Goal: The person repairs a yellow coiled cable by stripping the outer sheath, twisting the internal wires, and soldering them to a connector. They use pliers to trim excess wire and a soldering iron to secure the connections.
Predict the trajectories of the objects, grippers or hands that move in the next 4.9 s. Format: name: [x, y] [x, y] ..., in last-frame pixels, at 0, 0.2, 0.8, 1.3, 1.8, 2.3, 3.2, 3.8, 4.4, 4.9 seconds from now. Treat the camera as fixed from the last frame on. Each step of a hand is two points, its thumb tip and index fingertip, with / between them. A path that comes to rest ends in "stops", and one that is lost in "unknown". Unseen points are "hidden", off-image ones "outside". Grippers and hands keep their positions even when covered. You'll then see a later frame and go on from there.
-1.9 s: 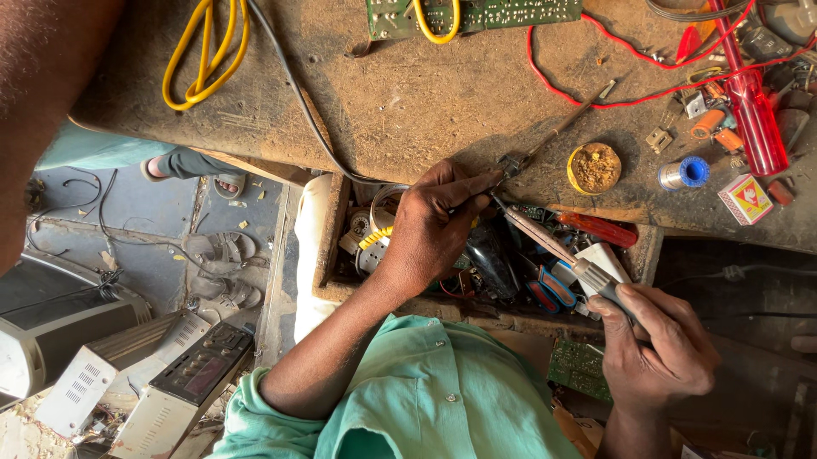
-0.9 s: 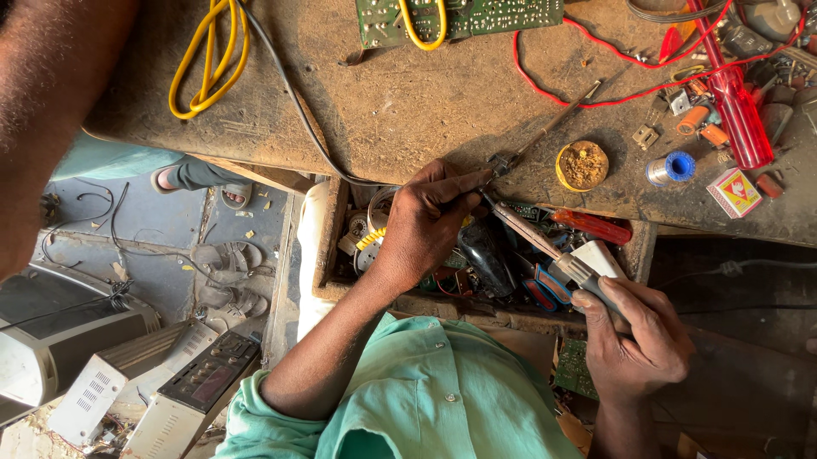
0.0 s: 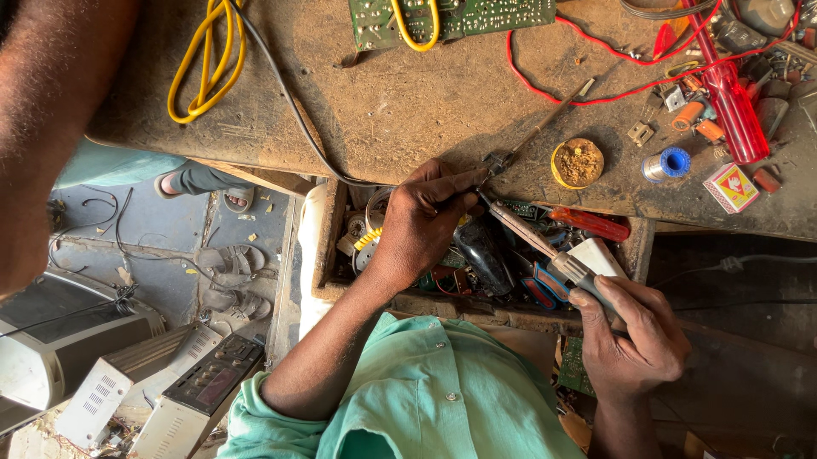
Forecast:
grey-handled soldering iron: [567, 266] [568, 266] [570, 267] [586, 269] [764, 273] outside [790, 206] stops
yellow plastic sleeve with wires: [382, 232] [382, 231] [383, 231] [382, 232] [383, 232] [380, 236] [376, 234] [431, 216] [414, 220] [409, 210]
left hand: [472, 201]/[484, 170] [472, 201]/[483, 170] [472, 202]/[484, 171] [473, 200]/[483, 173] [472, 201]/[484, 170] [473, 201]/[484, 170] [468, 209]/[477, 167] [443, 235]/[442, 166] [383, 239]/[385, 191] [379, 237]/[375, 209]
right hand: [581, 288]/[604, 280] [582, 290]/[605, 282] [585, 290]/[606, 281] [608, 288]/[623, 282] [766, 314]/[765, 311] outside [748, 265]/[796, 260] [524, 286]/[530, 263] [575, 443]/[556, 402] [510, 185]/[484, 159]

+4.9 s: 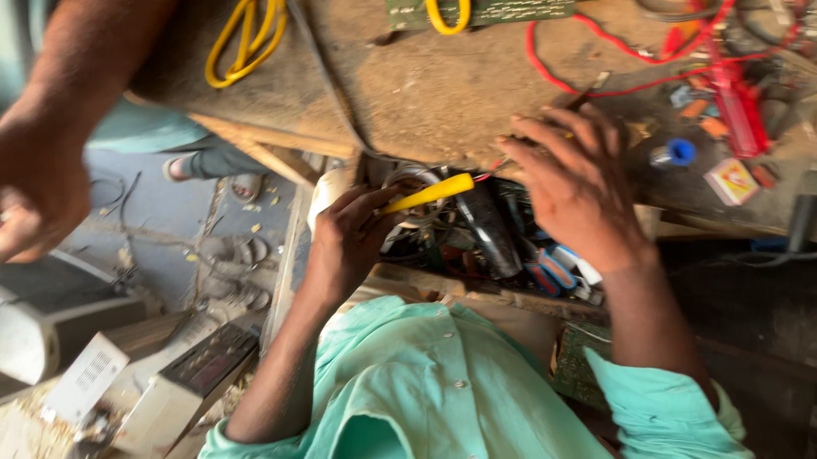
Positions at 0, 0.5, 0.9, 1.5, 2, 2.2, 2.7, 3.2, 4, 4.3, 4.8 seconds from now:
yellow plastic sleeve with wires: [429, 194] [425, 185] [423, 205] [438, 207] [438, 205] [438, 207] [437, 209] [438, 214] [432, 211] stops
thin metal rod with black connector: [523, 144] [544, 139] [546, 203] [556, 203] [553, 207] [546, 208] [535, 215] [536, 220] [532, 217] stops
left hand: [398, 220]/[395, 191] [382, 217]/[381, 190] [370, 222]/[369, 204] [376, 222]/[379, 200] [378, 216]/[374, 203] [378, 218]/[376, 202] [374, 219]/[375, 202] [377, 218]/[378, 207] stops
right hand: [530, 170]/[507, 144] [548, 156]/[516, 138] [545, 212]/[532, 183] [553, 215]/[541, 186] [547, 219]/[546, 196] [543, 225]/[539, 204] [527, 231]/[523, 206] [529, 234]/[537, 201] [539, 233]/[537, 197] [536, 234]/[535, 193] [541, 231]/[542, 207]

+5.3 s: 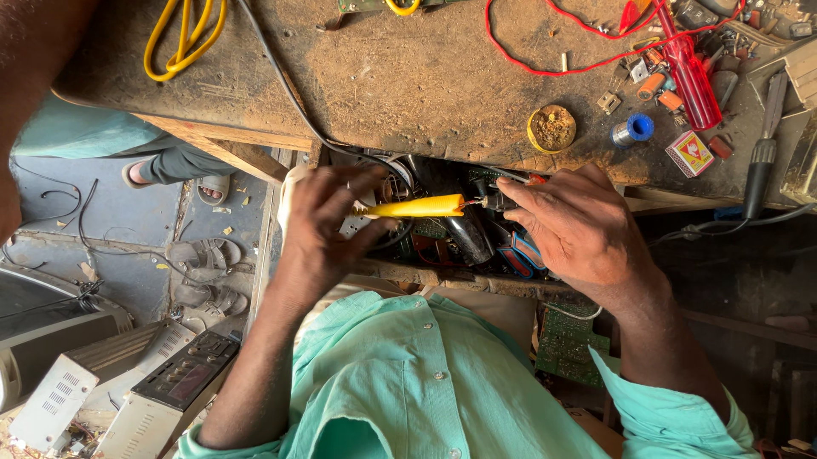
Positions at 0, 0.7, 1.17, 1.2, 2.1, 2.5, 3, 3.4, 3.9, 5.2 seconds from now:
yellow plastic sleeve with wires: [406, 209] [416, 203] [421, 206] [421, 206] [419, 201] [419, 199] [423, 200] [422, 204] [425, 207] [428, 208]
thin metal rod with black connector: [499, 201] [500, 205] [505, 210] [506, 211] [500, 221] [498, 222] [504, 225] [505, 216] [505, 212] [512, 209]
left hand: [390, 222]/[382, 173] [411, 224]/[436, 178] [415, 226]/[441, 179] [416, 226]/[441, 179] [409, 221]/[434, 181] [413, 223]/[430, 182] [417, 221]/[438, 176] [425, 221]/[442, 181] [418, 233]/[444, 186] [431, 227]/[450, 190]
right hand: [516, 217]/[505, 180] [524, 218]/[507, 191] [530, 223]/[512, 197] [528, 222]/[512, 198] [521, 220]/[524, 215] [524, 227]/[519, 219] [518, 237]/[520, 206] [526, 225]/[519, 206] [528, 215]/[522, 210] [537, 211]/[533, 201]

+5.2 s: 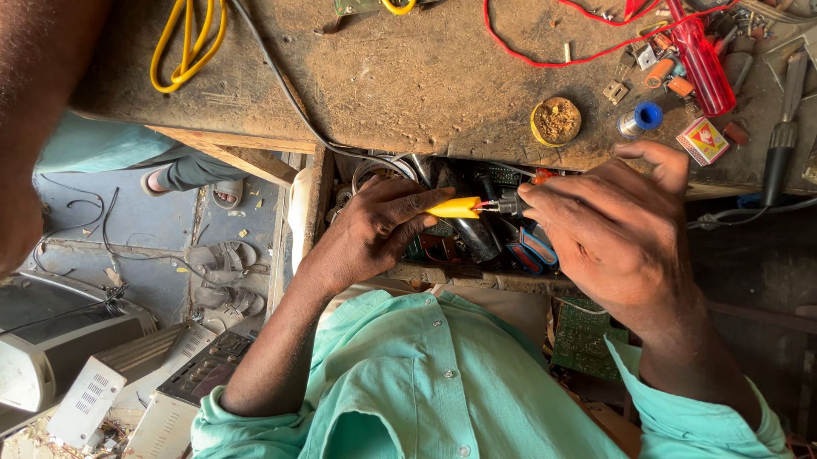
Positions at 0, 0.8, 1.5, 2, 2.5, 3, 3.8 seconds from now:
thin metal rod with black connector: [511, 205] [509, 225] [509, 221] [505, 220] [515, 214] [518, 206] [538, 197]
left hand: [433, 226]/[450, 188] [432, 223]/[444, 192] [423, 222]/[440, 191] [436, 216]/[443, 187] [423, 231]/[445, 188] [428, 229]/[445, 185] [361, 205]/[362, 193]
right hand: [536, 207]/[531, 197] [538, 234]/[536, 229] [519, 228]/[527, 214] [525, 228]/[525, 209] [524, 229]/[531, 204] [530, 222]/[535, 194] [552, 215]/[560, 186]

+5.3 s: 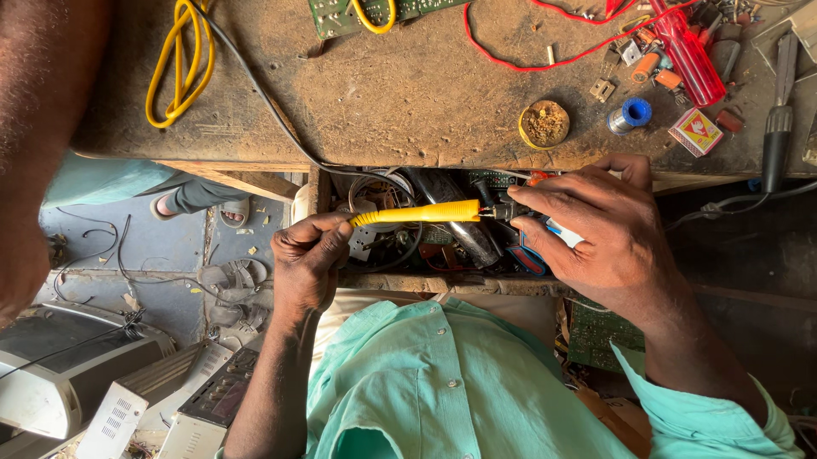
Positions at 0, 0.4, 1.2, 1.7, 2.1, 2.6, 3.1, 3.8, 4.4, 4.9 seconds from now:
yellow plastic sleeve with wires: [419, 213] [421, 212] [419, 233] [425, 238] [418, 236] [422, 241] [425, 240] [430, 239] stops
thin metal rod with black connector: [506, 212] [506, 212] [497, 231] hidden hidden hidden hidden hidden hidden hidden
left hand: [347, 229]/[350, 221] [350, 223]/[359, 212] [441, 256]/[461, 196] [443, 272]/[469, 216] [431, 270]/[454, 217] [450, 275]/[484, 221] [452, 276]/[493, 226] [461, 275]/[492, 218] [465, 272]/[493, 213] [463, 268]/[496, 213]
right hand: [516, 227]/[515, 192] [517, 228]/[514, 195] [508, 244]/[490, 210] [490, 248]/[490, 237] [526, 250]/[525, 237] [492, 258]/[498, 240] [503, 253]/[498, 240] [501, 249]/[516, 218] [497, 245]/[520, 224] [515, 251]/[541, 232]

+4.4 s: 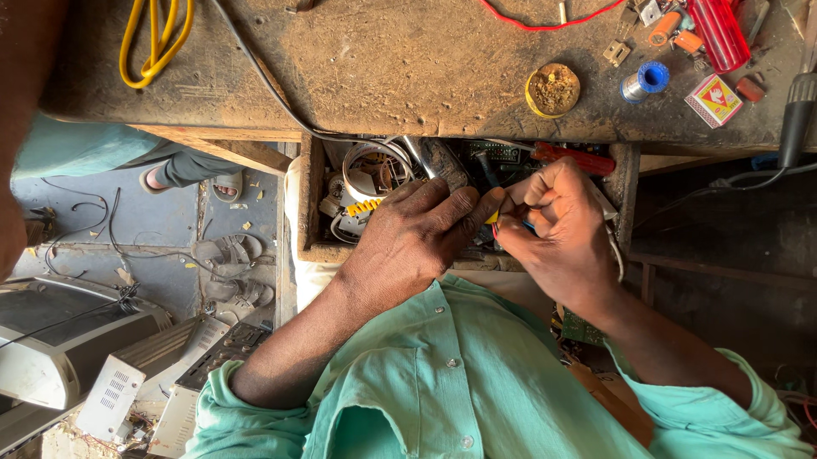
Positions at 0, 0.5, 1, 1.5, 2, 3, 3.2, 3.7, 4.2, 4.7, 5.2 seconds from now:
yellow plastic sleeve with wires: [428, 214] [432, 215] [438, 213] [436, 215] [441, 220] [448, 216] [447, 221] [447, 224] [443, 220] [442, 222] [446, 230]
left hand: [467, 251]/[498, 188] [464, 246]/[502, 188] [460, 253]/[505, 183] [469, 251]/[505, 192] [473, 253]/[517, 201] [493, 242]/[517, 191] [485, 249]/[530, 204] [482, 251]/[516, 205] [482, 248]/[504, 196] [468, 250]/[504, 218] [492, 267]/[505, 225]
right hand: [501, 222]/[526, 200] [520, 229]/[548, 209] [517, 221]/[517, 207] [518, 223]/[518, 206] [528, 230]/[560, 236] [512, 234]/[513, 209] [517, 230]/[513, 215] [515, 231]/[517, 218] [501, 242]/[510, 214] [514, 240]/[513, 219] [512, 246]/[516, 235]

